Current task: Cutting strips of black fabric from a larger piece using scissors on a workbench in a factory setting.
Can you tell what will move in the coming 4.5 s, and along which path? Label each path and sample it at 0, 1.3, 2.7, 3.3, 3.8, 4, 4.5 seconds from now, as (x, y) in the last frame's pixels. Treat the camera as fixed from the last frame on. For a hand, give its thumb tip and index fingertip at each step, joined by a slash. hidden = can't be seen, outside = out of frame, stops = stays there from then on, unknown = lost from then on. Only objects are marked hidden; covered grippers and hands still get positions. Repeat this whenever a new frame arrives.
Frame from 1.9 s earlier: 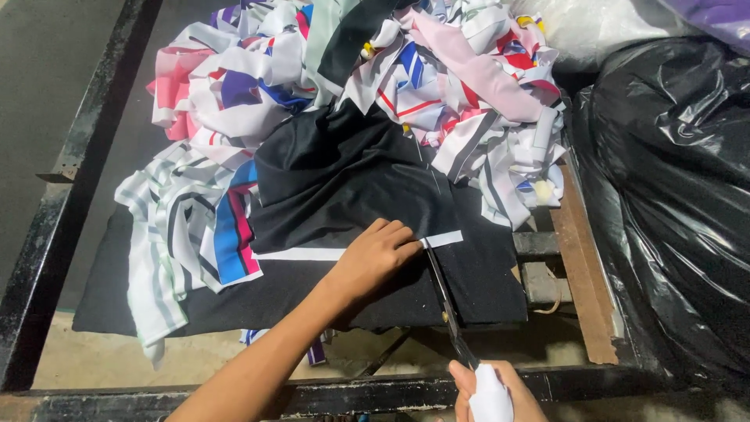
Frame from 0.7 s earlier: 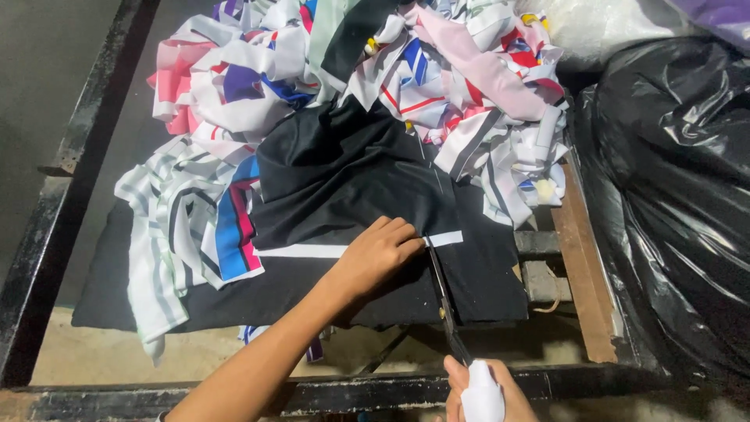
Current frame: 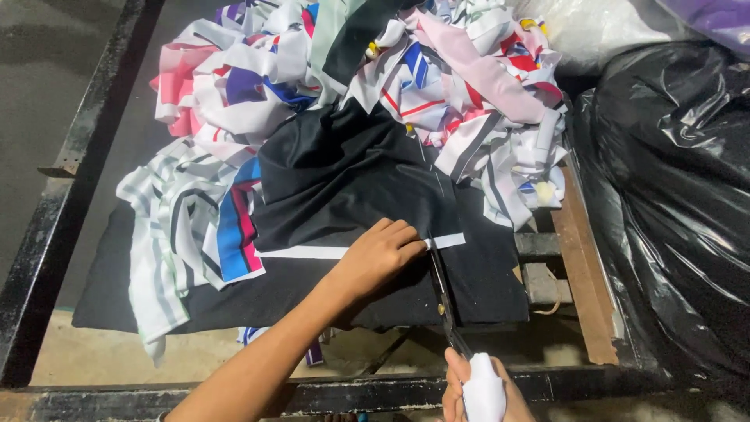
large scissors with white-wrapped handle: (446, 311) (443, 290) (437, 264) (437, 255) (434, 250) (434, 247) (434, 242)
left hand: (412, 247)/(420, 245) (416, 250)/(425, 246) (425, 258)/(426, 250) (425, 258)/(427, 253) (426, 263)/(427, 257) stops
right hand: (450, 349)/(457, 393) (441, 326)/(451, 373) (430, 302)/(439, 347) (428, 288)/(446, 332) (429, 287)/(444, 335) (427, 281)/(441, 324) (428, 275)/(442, 316)

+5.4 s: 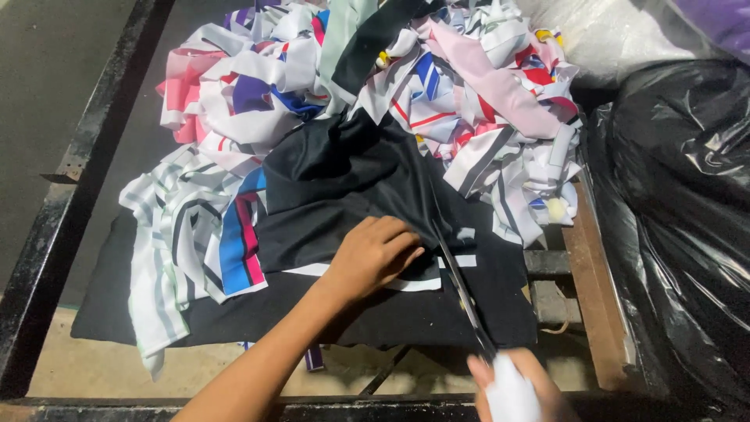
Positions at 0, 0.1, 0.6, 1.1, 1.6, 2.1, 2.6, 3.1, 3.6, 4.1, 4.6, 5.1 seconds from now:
large scissors with white-wrapped handle: (469, 308) (481, 323) (519, 300) (484, 215) (552, 236) (477, 247) (506, 245) (536, 243) (484, 263) (503, 250) (508, 247) (492, 301)
black fabric piece with white edge: (354, 196) (357, 197) (364, 199) (369, 200) (371, 210) (368, 209) (375, 209) (376, 225) (369, 226) stops
left hand: (422, 249)/(416, 243) (426, 260)/(420, 231) (421, 266)/(398, 236) (412, 250)/(389, 194) (423, 281)/(425, 229) (432, 275)/(427, 260) (423, 269)/(419, 263) (419, 245)/(432, 232) (399, 246)/(359, 216) (455, 219)/(447, 160) (418, 192)/(418, 178) (417, 285)/(410, 210)
right hand: (492, 378)/(482, 377) (484, 389)/(509, 403) (506, 377)/(501, 383) (450, 271)/(461, 263) (524, 307)/(522, 317) (465, 298)/(464, 316) (483, 315)/(472, 311) (489, 316)/(484, 306) (473, 325)/(481, 341) (475, 313)/(490, 326) (476, 311)/(477, 311) (577, 406)/(531, 382)

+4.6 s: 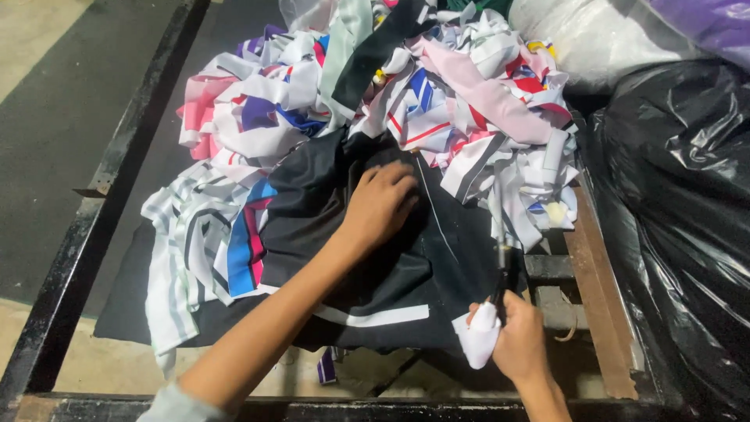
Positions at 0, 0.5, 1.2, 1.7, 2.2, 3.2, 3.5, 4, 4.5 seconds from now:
large scissors with white-wrapped handle: (503, 252) (487, 305) (461, 333) (441, 299) (430, 290) (429, 286) (428, 282) (422, 271) (419, 259)
left hand: (413, 200)/(413, 187) (411, 289)/(403, 217) (406, 292)/(385, 207) (406, 294)/(384, 209) (407, 295)/(385, 209) (406, 297)/(383, 209) stops
right hand: (472, 317)/(474, 317) (573, 411)/(528, 387) (498, 380)/(509, 400) (434, 356)/(450, 372) (421, 328)/(435, 378) (420, 319)/(431, 368) (419, 314)/(429, 361) (421, 302)/(428, 354) (408, 296)/(428, 347)

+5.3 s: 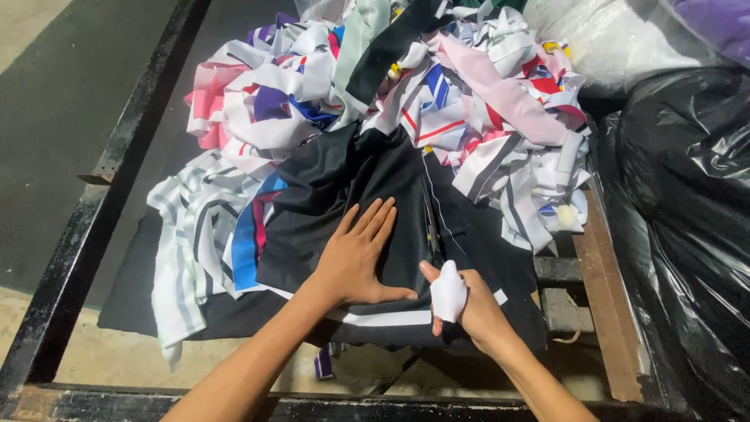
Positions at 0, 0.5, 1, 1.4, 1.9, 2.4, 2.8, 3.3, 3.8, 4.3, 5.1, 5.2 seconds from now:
large scissors with white-wrapped handle: (432, 233) (432, 226) (448, 253) (476, 300) (464, 228) (494, 265) (530, 288) (484, 224) (486, 230) (489, 237) (482, 233) (479, 234)
black fabric piece with white edge: (367, 230) (367, 231) (369, 229) (371, 228) (372, 232) (373, 232) (381, 244) (376, 243) (374, 243) (376, 244) (382, 231) (382, 232)
left hand: (414, 299)/(395, 208) (413, 301)/(396, 212) (405, 256)/(392, 204) (388, 239)/(396, 221) (422, 268)/(419, 222) (424, 275)/(421, 226) (438, 311)/(436, 256) (425, 263)/(419, 220) (423, 273)/(416, 222) (418, 276)/(412, 227) (423, 272)/(416, 221) (423, 271)/(415, 221)
right hand: (427, 270)/(436, 320) (422, 253)/(429, 294) (442, 287)/(463, 335) (480, 366)/(494, 380) (457, 280)/(466, 298) (485, 318)/(500, 346) (523, 340)/(526, 352) (472, 280)/(475, 291) (477, 282)/(477, 298) (480, 290)/(478, 303) (471, 286)/(482, 305) (467, 286)/(478, 305)

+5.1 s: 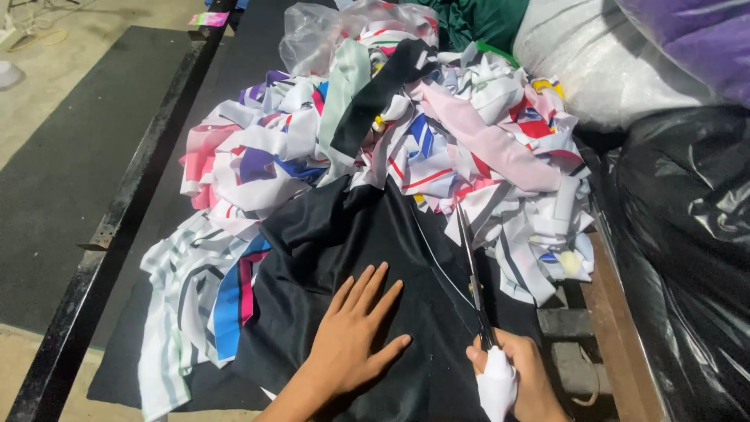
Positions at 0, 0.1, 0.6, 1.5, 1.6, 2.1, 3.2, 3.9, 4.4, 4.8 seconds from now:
large scissors with white-wrapped handle: (476, 287) (473, 288) (468, 291) (490, 303) (489, 315) (478, 369) (471, 370) (473, 369) (483, 368) (502, 371)
black fabric piece with white edge: (366, 293) (366, 293) (365, 298) (359, 314) (357, 311) (344, 348) (368, 333) (353, 334) (362, 310) (360, 323)
left hand: (409, 337)/(401, 280) (409, 336)/(401, 280) (418, 345)/(403, 280) (406, 365)/(390, 292) (403, 368)/(387, 294) (372, 420)/(359, 340) (394, 397)/(368, 329) (360, 357)/(361, 334) (418, 267)/(395, 222) (401, 284)/(392, 249)
right hand: (465, 348)/(478, 369) (462, 347)/(475, 368) (459, 344)/(486, 370) (482, 358)/(491, 387) (485, 375)/(494, 403) (487, 407)/outside outside outside outside outside

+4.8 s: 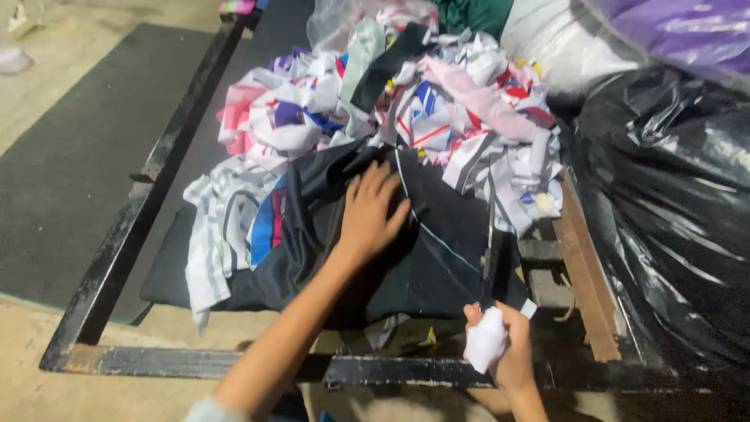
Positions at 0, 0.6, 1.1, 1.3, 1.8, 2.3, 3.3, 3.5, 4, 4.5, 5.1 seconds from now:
large scissors with white-wrapped handle: (487, 265) (431, 283) (411, 261) (413, 261) (410, 264) (413, 258) (416, 253) (416, 251) (418, 250) (421, 247) (451, 293)
left hand: (407, 203)/(400, 176) (403, 251)/(391, 226) (395, 239)/(393, 238) (396, 243)/(395, 242) (395, 242)/(393, 240) (399, 244)/(394, 245) (405, 252)/(404, 252) (406, 258)/(406, 258) (410, 267)/(407, 268) (412, 279)/(409, 281) (400, 255)/(385, 210)
right hand: (469, 307)/(478, 328) (451, 315)/(444, 342) (410, 294)/(419, 324) (412, 290)/(419, 321) (403, 291)/(417, 329) (408, 288)/(416, 320) (410, 282)/(418, 317) (408, 280)/(417, 315) (414, 279)/(420, 312) (418, 278)/(425, 310) (476, 322)/(483, 363)

